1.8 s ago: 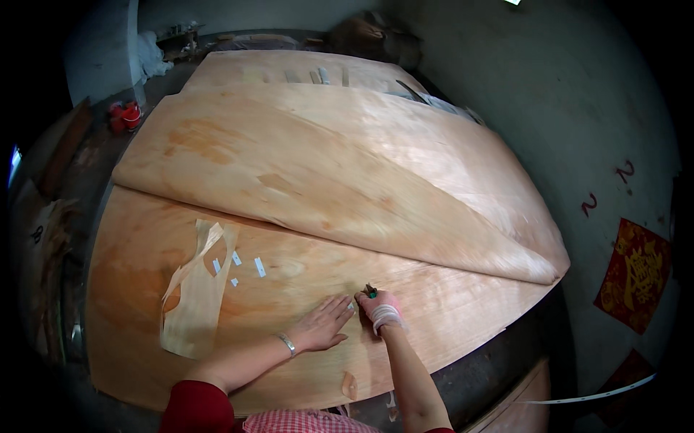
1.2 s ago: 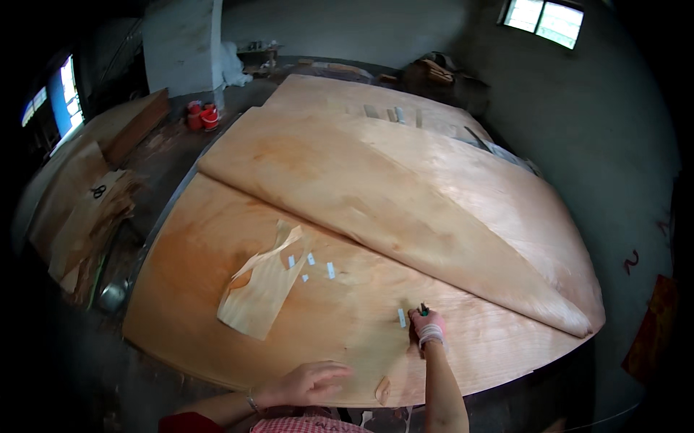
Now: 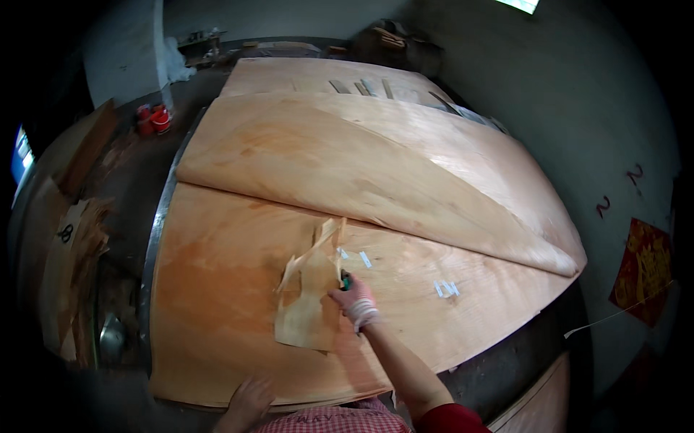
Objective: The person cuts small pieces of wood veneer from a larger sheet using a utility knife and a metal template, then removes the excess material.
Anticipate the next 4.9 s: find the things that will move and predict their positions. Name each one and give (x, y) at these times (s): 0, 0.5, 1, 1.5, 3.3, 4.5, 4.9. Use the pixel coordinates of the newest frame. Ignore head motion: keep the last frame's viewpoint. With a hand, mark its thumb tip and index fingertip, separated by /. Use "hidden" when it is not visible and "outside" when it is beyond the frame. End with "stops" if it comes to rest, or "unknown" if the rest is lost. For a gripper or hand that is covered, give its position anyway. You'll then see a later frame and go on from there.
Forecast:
green and black utility knife: (346, 281) (496, 336) (501, 364) (519, 354) (474, 362) outside outside
veneer scrap with cut-out holes: (311, 290) (489, 293) (504, 327) (544, 315) (413, 193) stops
rectangular metal plate: hidden hidden hidden hidden (403, 317) (471, 394) (468, 396)
large veneer sheet with several taped patches: (363, 298) (341, 304) (343, 306) (352, 297) (386, 197) stops
left hand: (271, 404)/(271, 394) (264, 385)/(258, 382) (268, 394)/(256, 389) (260, 292)/(253, 291) (389, 413)/(427, 387) (358, 387)/(362, 371) (360, 382)/(362, 372)
right hand: (333, 291)/(342, 277) (498, 312)/(497, 313) (514, 340)/(513, 339) (546, 328)/(536, 326) (467, 348)/(466, 354) outside/(511, 431) outside/(509, 432)

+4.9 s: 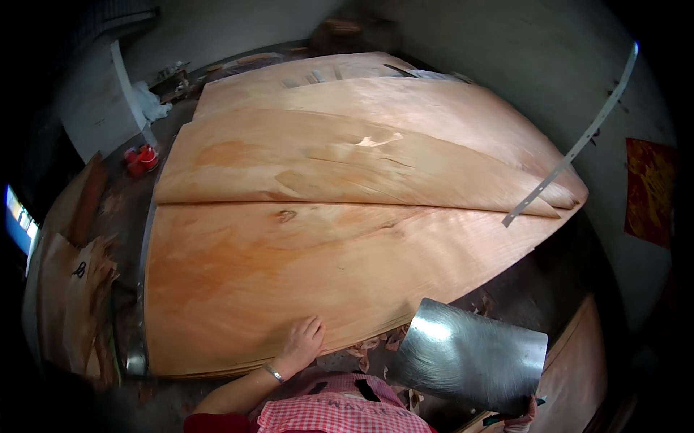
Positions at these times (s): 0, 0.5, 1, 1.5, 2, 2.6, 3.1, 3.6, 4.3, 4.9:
green and black utility knife: (512, 412) (514, 409) (454, 347) (416, 308) (477, 318) (469, 294) (459, 268) (395, 244) (400, 241) (404, 239)
veneer scrap with cut-out holes: (356, 153) (356, 153) (356, 153) (356, 153) (356, 153) (363, 157) (365, 268) (356, 286) (364, 251) (365, 250)
rectangular metal plate: (468, 356) (462, 356) (398, 313) hidden hidden hidden hidden hidden hidden hidden
narrow veneer offcut: hidden hidden hidden hidden hidden hidden hidden (404, 219) (563, 287) hidden
left hand: (322, 341)/(322, 330) (310, 321)/(310, 323) (306, 310)/(307, 310) (314, 328)/(312, 327) (338, 226)/(336, 222) (330, 148)/(319, 139) (325, 288)/(311, 271) (325, 277)/(309, 260) (333, 240)/(324, 231) (373, 249)/(365, 238)
right hand: (528, 401)/(524, 395) (524, 396)/(522, 391) (471, 324)/(463, 318) (439, 264)/(430, 261) (484, 298)/(472, 303) (483, 311)/(474, 317) (439, 268)/(436, 276) (384, 241)/(384, 238) (568, 312)/(572, 309) (408, 246)/(414, 244)

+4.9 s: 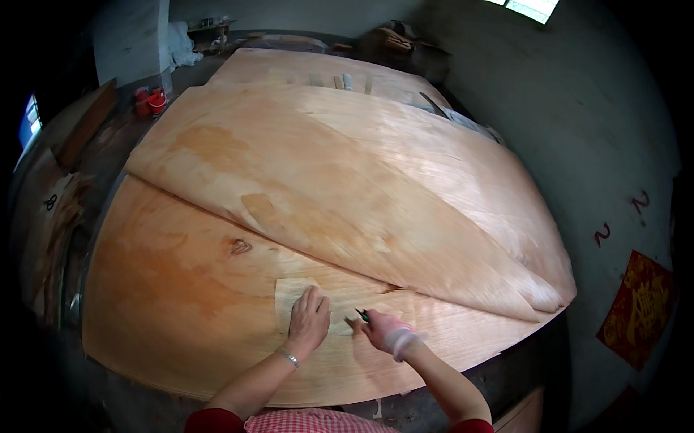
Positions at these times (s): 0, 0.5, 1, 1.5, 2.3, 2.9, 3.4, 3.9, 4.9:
green and black utility knife: (365, 316) (360, 306) (378, 296) (356, 295) (362, 306) (358, 288) (359, 284) (497, 369) (451, 390)
veneer scrap with cut-out holes: (320, 307) (317, 306) (317, 307) (317, 307) (317, 307) (300, 303) (188, 289) stops
long white paper tape strip: outside outside outside outside outside outside outside (611, 412) (605, 391)
left hand: (328, 314)/(323, 298) (334, 315)/(328, 294) (348, 328)/(348, 310) (350, 327)/(350, 310) (351, 327)/(350, 311) (325, 309)/(325, 305) (331, 312)/(335, 308) (334, 305)/(342, 302) (447, 341)/(456, 308)
right hand: (365, 326)/(374, 323) (361, 312)/(369, 308) (382, 302)/(385, 297) (362, 300)/(367, 297) (360, 308)/(362, 302) (348, 297)/(357, 294) (345, 294)/(353, 292) (530, 353)/(521, 332) (434, 379)/(434, 371)

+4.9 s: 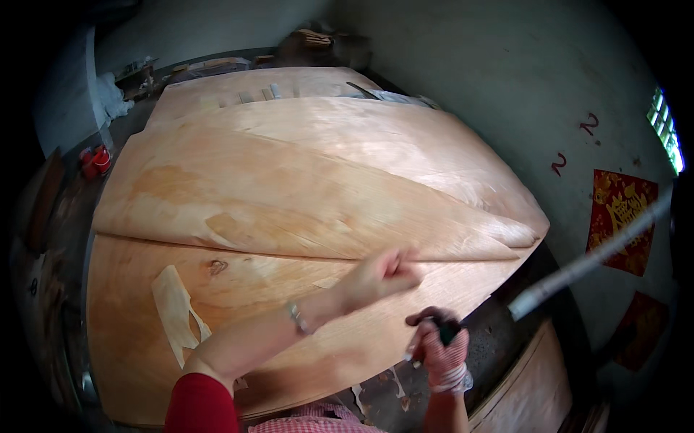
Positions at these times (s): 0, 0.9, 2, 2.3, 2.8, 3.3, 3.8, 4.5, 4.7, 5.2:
green and black utility knife: (442, 329) (358, 279) (354, 292) (337, 290) (351, 298) (339, 291) (336, 286) (333, 280) (340, 275) (336, 267)
short piece of white tape: (414, 357) (337, 280) (335, 280) (316, 284) (335, 282) (319, 283) (319, 284) (320, 286) (327, 281) (324, 274)
left hand: (417, 283)/(418, 255) (329, 293)/(329, 290) (300, 303)/(307, 292) (299, 298)/(303, 290) (315, 304)/(315, 286) (313, 306)/(313, 289) (309, 304)/(315, 294) (310, 302)/(314, 295) (290, 336)/(290, 328) (195, 425)/(181, 409)
right hand: (422, 323)/(419, 317) (344, 285)/(348, 292) (335, 290)/(339, 296) (320, 289)/(323, 294) (335, 290)/(337, 295) (321, 284)/(325, 293) (322, 286)/(330, 294) (323, 282)/(335, 286) (327, 278)/(340, 282) (326, 273)/(339, 274)

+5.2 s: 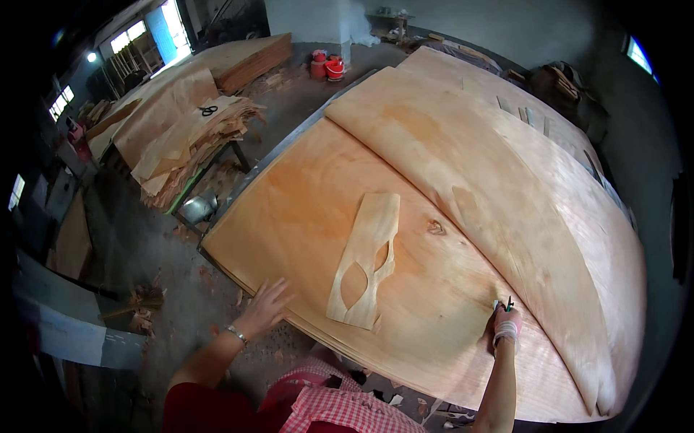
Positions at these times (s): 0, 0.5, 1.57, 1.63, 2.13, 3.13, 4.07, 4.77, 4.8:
green and black utility knife: (509, 306) (513, 312) (498, 321) (500, 320) (491, 310) (487, 313) (482, 345) (491, 392) (480, 392)
large veneer sheet with dark knot: (412, 292) (412, 292) (486, 258) (488, 257) (497, 252) (489, 248) (491, 244) (487, 185) (486, 182)
left hand: (288, 316)/(293, 297) (293, 302)/(298, 292) (351, 97)/(353, 96) (355, 91)/(357, 90) (365, 69)/(367, 70) (394, 73)/(392, 74) (417, 66)/(415, 68) (418, 38)/(417, 36) (417, 37)/(416, 35)
right hand: (500, 304)/(505, 313) (505, 310)/(506, 321) (495, 327)/(494, 328) (496, 325)/(495, 327) (519, 299)/(508, 303) (517, 307)/(511, 307) (503, 330)/(492, 337) (496, 375)/(492, 374) (495, 377)/(492, 374)

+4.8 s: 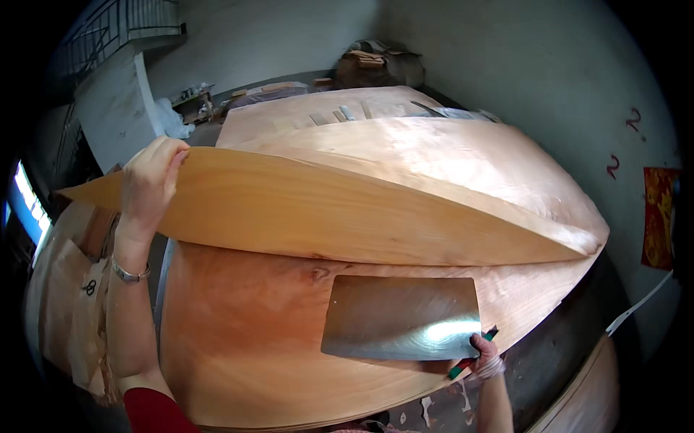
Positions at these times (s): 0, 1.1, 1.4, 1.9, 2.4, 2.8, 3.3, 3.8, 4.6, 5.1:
green and black utility knife: (473, 354) (452, 411) (426, 343) (405, 350) (411, 339) (415, 335) (414, 339) (250, 349) (244, 368) (225, 334)
large veneer sheet with several taped patches: (418, 181) (418, 181) (418, 181) (418, 181) (418, 181) (418, 181) (418, 181) (418, 181) (341, 224) (356, 238)
large veneer sheet with dark knot: (331, 211) (338, 335) stops
left hand: (180, 153)/(178, 152) (232, 417)/(230, 415) (255, 387)/(253, 375) (219, 360)/(218, 340) (217, 364)/(217, 344) (223, 363)/(221, 344) (231, 364)/(228, 344) (178, 350)/(184, 346) (235, 198)/(239, 197) (268, 188)/(269, 186)
right hand: (472, 335)/(468, 334) (436, 405)/(432, 409) (415, 348)/(419, 344) (391, 348)/(395, 337) (393, 338)/(406, 328) (404, 334)/(410, 325) (395, 329)/(402, 326) (245, 349)/(254, 354) (240, 362)/(246, 368) (230, 320)/(233, 327)

